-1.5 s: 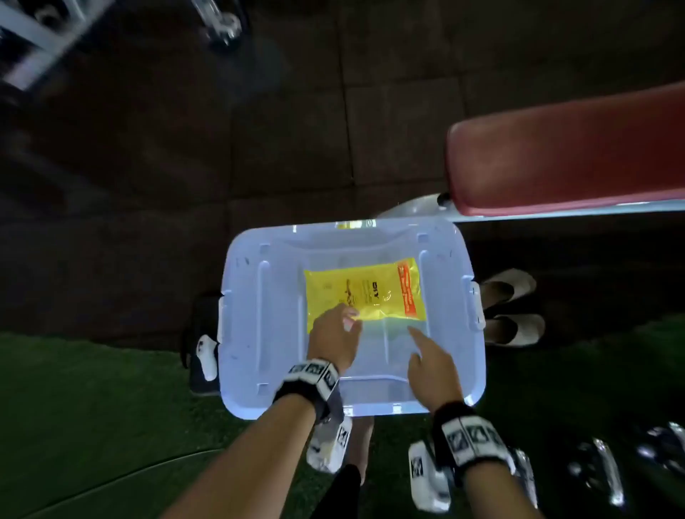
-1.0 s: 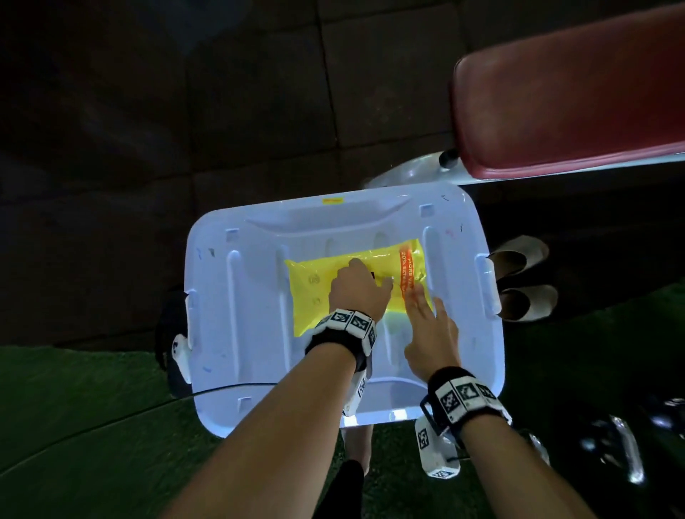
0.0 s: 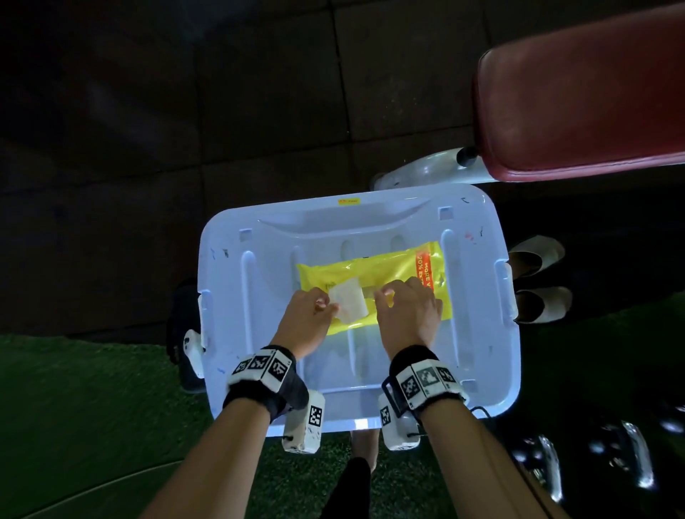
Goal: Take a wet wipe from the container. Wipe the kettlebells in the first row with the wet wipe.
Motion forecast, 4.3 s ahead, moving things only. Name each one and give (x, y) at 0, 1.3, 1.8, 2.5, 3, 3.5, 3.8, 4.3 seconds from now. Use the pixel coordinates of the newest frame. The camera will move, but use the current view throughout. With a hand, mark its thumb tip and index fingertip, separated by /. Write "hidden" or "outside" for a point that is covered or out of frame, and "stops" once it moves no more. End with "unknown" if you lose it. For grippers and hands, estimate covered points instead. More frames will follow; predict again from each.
yellow wet wipe pack: (375, 287) (379, 289) (407, 325) hidden hidden hidden hidden hidden
white wet wipe: hidden (465, 325) outside outside (575, 510) (562, 497) (554, 473) (556, 495)
small black kettlebell with chrome handle: hidden hidden (542, 471) (542, 471) (538, 467) (534, 461) stops
left hand: (337, 303)/(331, 310) (413, 328)/(391, 285) (492, 430)/(490, 395) (507, 442)/(521, 418) (529, 464)/(532, 439) (531, 465)/(529, 440) stops
right hand: (379, 292)/(382, 296) (478, 325)/(466, 315) outside outside (573, 509)/(580, 514) (561, 503)/(568, 504) (553, 482)/(565, 475) (562, 507)/(574, 503)

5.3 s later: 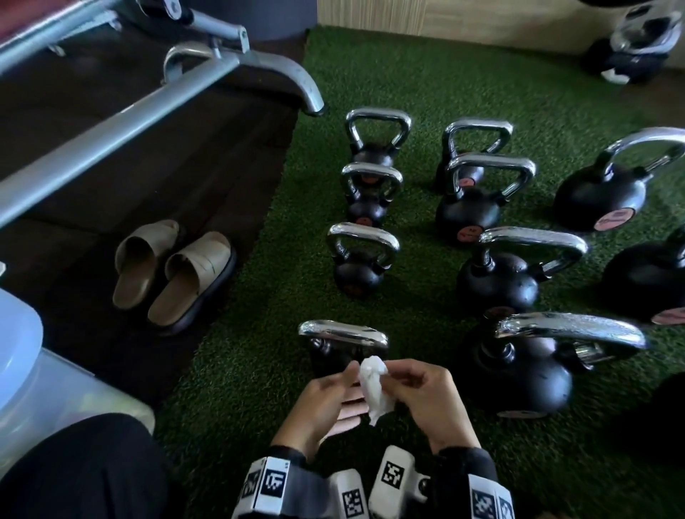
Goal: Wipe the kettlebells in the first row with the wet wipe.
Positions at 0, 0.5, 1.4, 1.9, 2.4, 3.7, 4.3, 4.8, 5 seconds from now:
white wet wipe: (374, 387) (332, 376) (325, 319) (297, 337) (316, 327) (348, 343) (351, 396) (328, 332) (339, 326)
small black kettlebell with chrome handle: (341, 351) (341, 351) (347, 356) (342, 354) (342, 355) (354, 351) stops
left hand: (357, 366)/(371, 382) (333, 368)/(342, 365) (316, 331)/(315, 310) (291, 334)/(298, 327) (318, 320)/(321, 322) (349, 344)/(350, 339) (360, 389)/(360, 379) (325, 331)/(321, 329) (340, 325)/(337, 328)
right hand: (380, 381)/(376, 372) (384, 373)/(391, 368) (356, 354)/(364, 353) (360, 352)/(365, 350) (386, 399)/(370, 371) (356, 354)/(359, 337) (358, 361)/(362, 345) (368, 337)/(367, 310) (342, 350)/(338, 317)

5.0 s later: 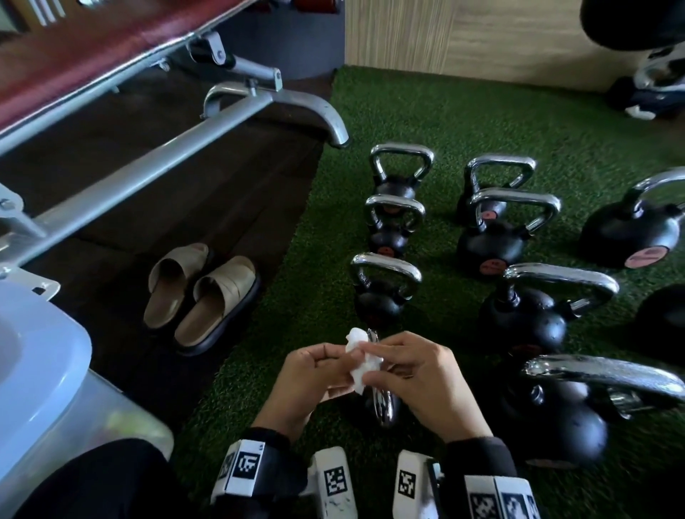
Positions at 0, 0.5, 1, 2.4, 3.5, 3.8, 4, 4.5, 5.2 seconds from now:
white wet wipe: (362, 358) (408, 350) (394, 362) (380, 334) (380, 398) (377, 408) (375, 412) (378, 386) (387, 350)
small black kettlebell with chrome handle: (381, 396) (381, 396) (380, 385) (374, 375) (370, 378) (369, 384) (368, 385) (371, 386) (373, 389)
left hand: (362, 357)/(359, 360) (349, 410)/(347, 353) (392, 424)/(381, 352) (388, 416)/(373, 345) (378, 419)/(382, 370) (379, 423)/(383, 369) (380, 425)/(385, 377) (379, 424)/(381, 381) (372, 431)/(377, 353)
right hand: (364, 382)/(361, 348) (409, 363)/(409, 350) (396, 367)/(398, 353) (384, 339)/(378, 327) (376, 396)/(370, 391) (377, 405)/(366, 407) (372, 409)/(363, 409) (370, 391)/(364, 380) (386, 354)/(387, 356)

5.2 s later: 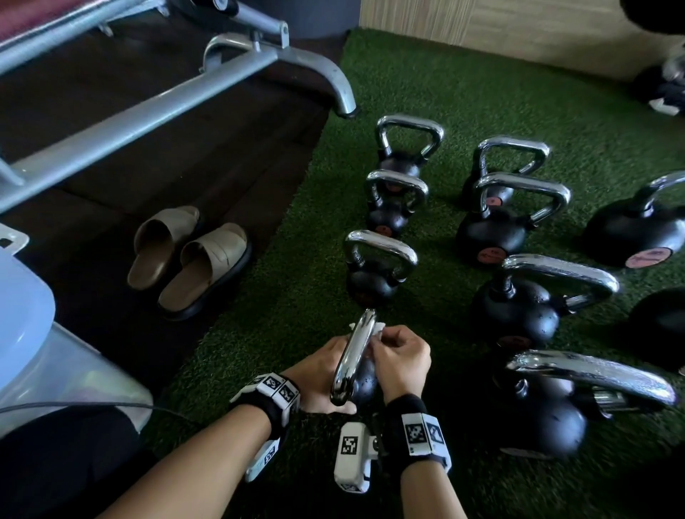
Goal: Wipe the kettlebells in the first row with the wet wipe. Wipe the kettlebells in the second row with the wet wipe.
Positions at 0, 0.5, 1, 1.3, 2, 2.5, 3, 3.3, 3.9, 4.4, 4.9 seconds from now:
white wet wipe: (375, 332) (375, 332) (366, 371) (368, 379) (415, 337) (459, 241) (430, 227) (423, 229) (397, 237) (399, 242) (421, 273)
small black kettlebell with chrome handle: (356, 369) (358, 369) (354, 358) (349, 359) (355, 352) (353, 346) stops
left hand: (353, 409)/(365, 333) (349, 408)/(364, 340) (349, 323)/(387, 318) (343, 330)/(359, 314) (300, 333)/(330, 316) (318, 267)/(331, 261) (310, 244)/(316, 240) (353, 268)/(344, 244) (368, 284)/(381, 259) stops
right hand: (373, 335)/(374, 338) (373, 334)/(374, 339) (334, 377)/(353, 359) (342, 395)/(347, 366) (407, 349)/(402, 334) (444, 241)/(450, 242) (429, 231)/(424, 217) (420, 228)/(412, 224) (395, 242)/(388, 236) (404, 253)/(396, 241) (417, 269)/(418, 264)

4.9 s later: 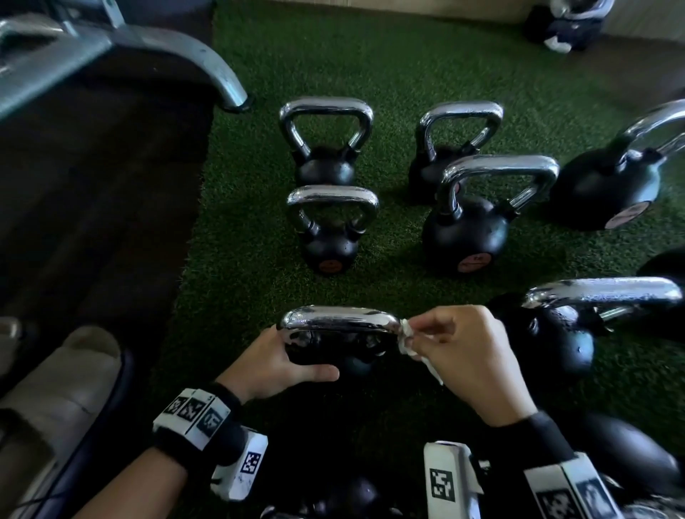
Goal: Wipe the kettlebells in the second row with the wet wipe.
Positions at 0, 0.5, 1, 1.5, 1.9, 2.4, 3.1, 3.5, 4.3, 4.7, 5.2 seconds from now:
white wet wipe: (413, 345) (406, 360) (355, 280) (322, 281) (340, 301) (302, 305) (284, 353) (282, 323) (333, 276) (331, 280) (308, 353)
left hand: (337, 373)/(337, 327) (327, 382)/(335, 331) (331, 261)/(361, 260) (322, 283)/(329, 253) (350, 326)/(357, 301) (299, 310)/(309, 297) (278, 343)/(292, 330) (299, 329)/(298, 308) (329, 284)/(335, 263) (329, 290)/(331, 264) (325, 347)/(323, 330)
right hand: (404, 337)/(405, 333) (395, 352)/(400, 347) (370, 290)/(377, 275) (407, 317)/(404, 300) (360, 361)/(371, 340) (362, 363)/(373, 351) (362, 361)/(372, 350) (357, 376)/(377, 359) (336, 351)/(343, 314) stops

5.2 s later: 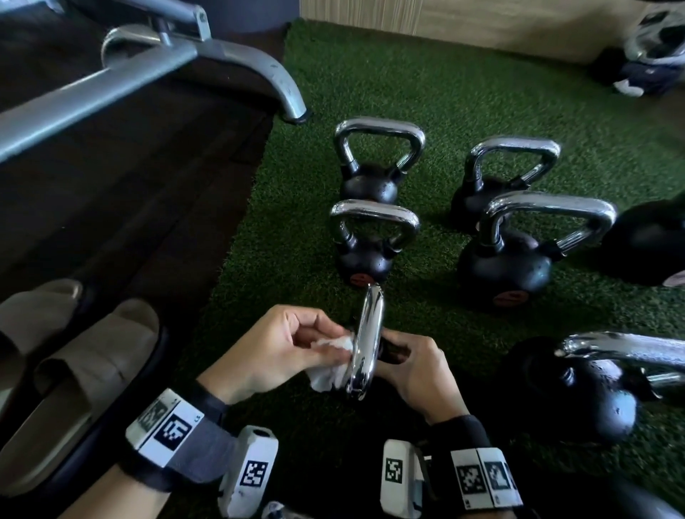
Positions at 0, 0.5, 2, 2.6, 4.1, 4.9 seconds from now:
white wet wipe: (331, 362) (329, 391) (394, 324) (376, 307) (347, 339) (348, 346)
small black kettlebell with chrome handle: (361, 345) (360, 347) (365, 351) (361, 338) (341, 306) (344, 319)
left hand: (347, 358)/(348, 342) (341, 394)/(344, 382) (372, 426)/(363, 303) (368, 385)/(374, 306) (358, 361)/(358, 348) (347, 369)/(354, 359)
right hand: (351, 364)/(365, 331) (353, 365)/(367, 331) (395, 321)/(401, 303) (378, 298)/(376, 284) (345, 331)/(342, 320) (337, 338)/(330, 332)

